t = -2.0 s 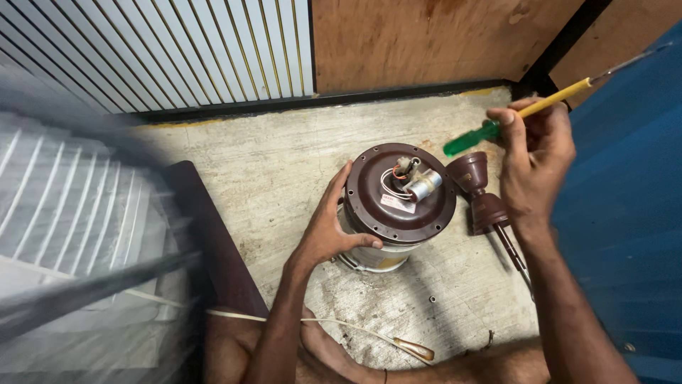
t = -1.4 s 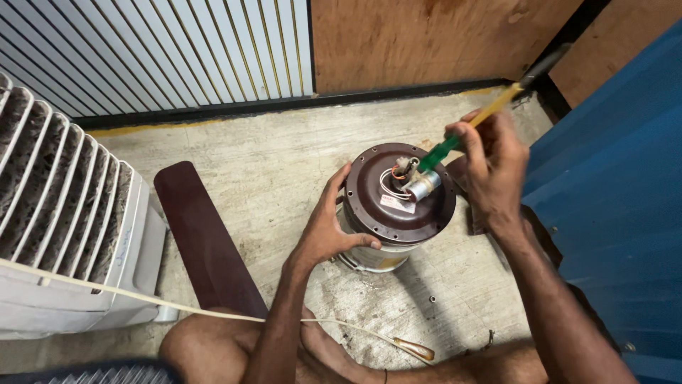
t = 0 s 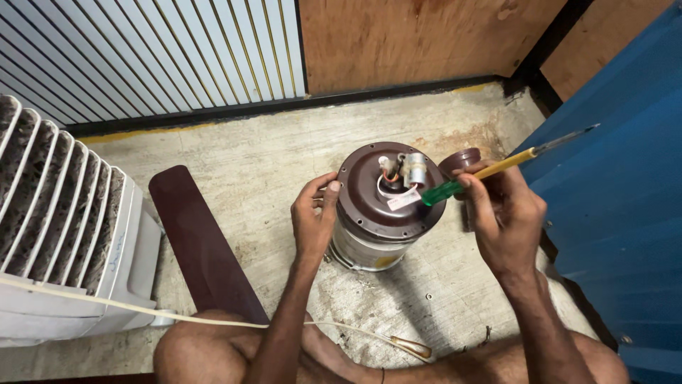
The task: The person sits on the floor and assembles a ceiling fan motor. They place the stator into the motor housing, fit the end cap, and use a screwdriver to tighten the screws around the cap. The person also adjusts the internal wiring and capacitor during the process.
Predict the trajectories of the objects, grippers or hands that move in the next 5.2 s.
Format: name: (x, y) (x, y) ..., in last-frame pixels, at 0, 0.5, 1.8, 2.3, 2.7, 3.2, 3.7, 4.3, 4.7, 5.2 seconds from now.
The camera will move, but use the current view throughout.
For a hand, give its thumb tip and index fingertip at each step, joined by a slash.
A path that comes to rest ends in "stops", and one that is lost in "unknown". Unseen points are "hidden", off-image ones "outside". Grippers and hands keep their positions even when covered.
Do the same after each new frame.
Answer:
green and yellow screwdriver: (499, 167) (480, 176) (538, 171) (499, 168) (495, 163) (505, 162) (507, 159) (508, 157) (448, 248) (421, 253)
silver cylindrical capacitor: (416, 171) (415, 178) (415, 187) (410, 191) (406, 192) (400, 190) (394, 190) (386, 179) (380, 182) (381, 184)
left hand: (339, 185)/(334, 173) (345, 189)/(334, 171) (344, 191)/(332, 169) (349, 190)/(337, 181) (366, 217)/(350, 183) (362, 215)/(345, 179) (355, 198)/(343, 174) (350, 194)/(341, 178) (381, 212)/(360, 172) (399, 194)/(387, 158)
right hand: (461, 181)/(461, 173) (459, 186)/(459, 179) (492, 174)/(489, 166) (472, 182)/(468, 176) (472, 177)/(468, 173) (484, 171)/(481, 167) (477, 169)/(472, 163) (484, 169)/(474, 171) (438, 276)/(438, 247) (428, 278)/(425, 251)

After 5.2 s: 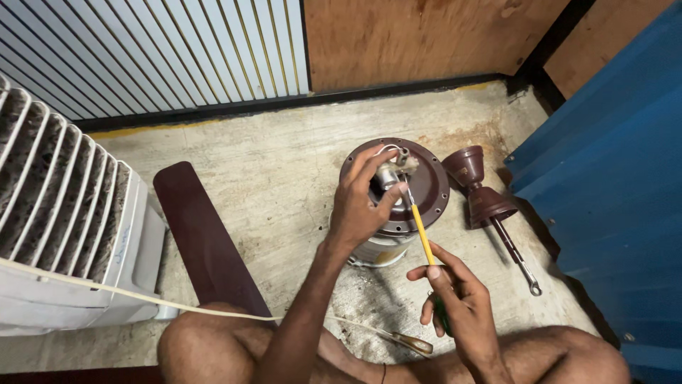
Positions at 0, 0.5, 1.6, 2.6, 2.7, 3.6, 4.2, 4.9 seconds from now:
left hand: (405, 188)/(393, 152) (405, 191)/(393, 155) (407, 191)/(375, 145) (409, 190)/(382, 153) stops
right hand: (433, 271)/(430, 245) (439, 265)/(426, 245) (452, 259)/(422, 257) (451, 265)/(442, 258) (459, 261)/(437, 258) (454, 262)/(426, 261) (450, 264)/(437, 265) (445, 263)/(434, 269)

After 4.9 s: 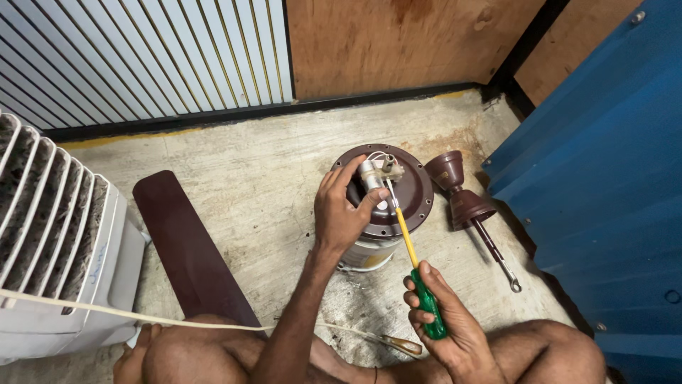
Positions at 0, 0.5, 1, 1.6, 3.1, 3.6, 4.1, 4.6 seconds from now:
green and yellow screwdriver: (412, 252) (410, 252) (412, 252) (411, 253) (411, 254) (412, 252) (444, 229) (458, 217)
right hand: (430, 266)/(420, 273) (432, 266)/(411, 262) (438, 264)/(413, 259) (428, 265)/(415, 255) (440, 261)/(414, 263) (435, 259)/(408, 262) (448, 242)/(447, 221) (463, 238)/(460, 211)

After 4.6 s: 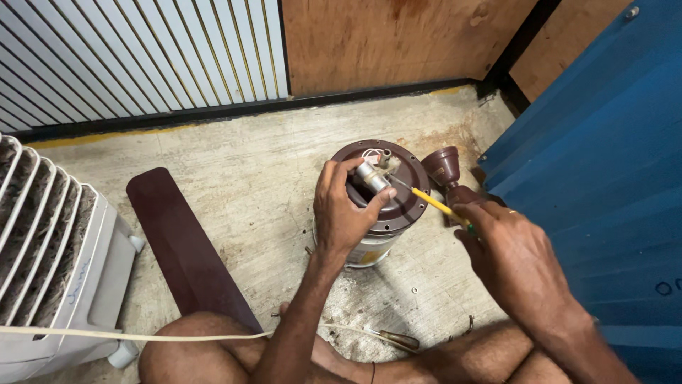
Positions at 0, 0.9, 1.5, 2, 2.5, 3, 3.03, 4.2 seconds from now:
green and yellow screwdriver: (454, 217) (464, 186) (461, 170) (467, 167) (467, 162) (469, 167) (469, 170) (458, 188)
silver cylindrical capacitor: (373, 178) (390, 181) stops
left hand: (394, 195)/(362, 165) (396, 192)/(370, 172) (393, 192)/(375, 151) (395, 193)/(377, 155) (392, 193)/(377, 156) (388, 192)/(378, 164) (388, 193)/(378, 166) (389, 194)/(379, 173)
right hand: (458, 237)/(456, 211) (468, 194)/(466, 183) (457, 183)/(449, 168) (450, 173)/(447, 162) (448, 177)/(440, 162) (443, 175)/(439, 164) (440, 175)/(438, 164) (424, 175)/(425, 177)

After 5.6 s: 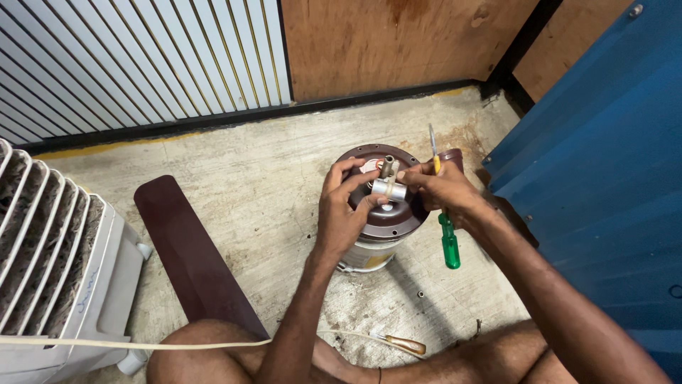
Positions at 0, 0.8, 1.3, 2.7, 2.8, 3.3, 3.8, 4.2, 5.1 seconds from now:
green and yellow screwdriver: (441, 194) (442, 188) (441, 192) (444, 184) (444, 181) (437, 187) (472, 274) (468, 274) (453, 198)
silver cylindrical capacitor: (389, 190) (389, 191) (389, 191) (389, 189) (389, 191) (389, 190) (388, 193) (390, 192) (397, 178)
left hand: (386, 201)/(378, 176) (387, 202)/(380, 174) (388, 200)/(377, 174) (387, 201)/(375, 174) (387, 203)/(374, 174) (386, 201)/(375, 176) (395, 209)/(368, 164) (390, 208)/(372, 177) (389, 204)/(378, 165)
right hand: (403, 177)/(405, 184) (406, 175)/(410, 182) (405, 177)/(406, 183) (404, 176)/(411, 184) (406, 176)/(410, 182) (408, 172)/(412, 182) (445, 253)/(447, 254) (445, 245)/(441, 246) (399, 186)/(403, 175)

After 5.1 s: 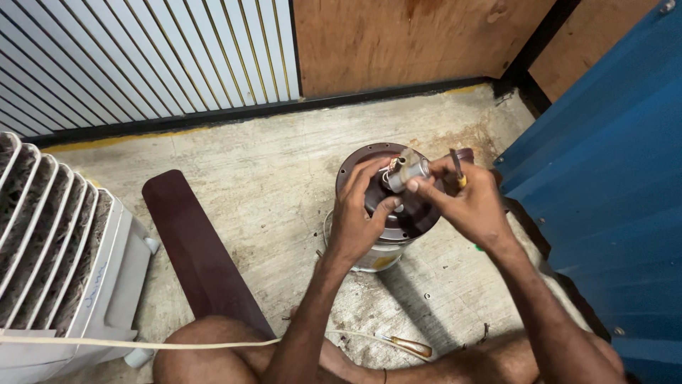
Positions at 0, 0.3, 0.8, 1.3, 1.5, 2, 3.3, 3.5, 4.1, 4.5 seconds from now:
green and yellow screwdriver: (467, 199) (467, 191) (467, 192) (484, 222) (472, 235) (487, 263) (466, 292) (466, 292) (466, 292) (463, 284)
silver cylindrical capacitor: (408, 176) (402, 165) (402, 161) (403, 158) (403, 158) (403, 158) (396, 153) (396, 154) (394, 156) (395, 149)
left hand: (399, 203)/(389, 162) (398, 197)/(391, 162) (402, 199)/(389, 162) (373, 213)/(343, 160) (346, 180)/(334, 157) (356, 190)/(338, 161) (351, 184)/(341, 193) (346, 182)/(339, 191) (342, 180)/(338, 189) (377, 192)/(342, 159)
right hand: (410, 185)/(415, 173) (408, 169)/(417, 162) (413, 170)/(415, 164) (445, 194)/(446, 185) (441, 209)/(446, 199) (471, 220)/(455, 232) (448, 175)/(434, 184) (439, 174)/(430, 185) (440, 173)/(429, 190) (450, 275)/(468, 271)

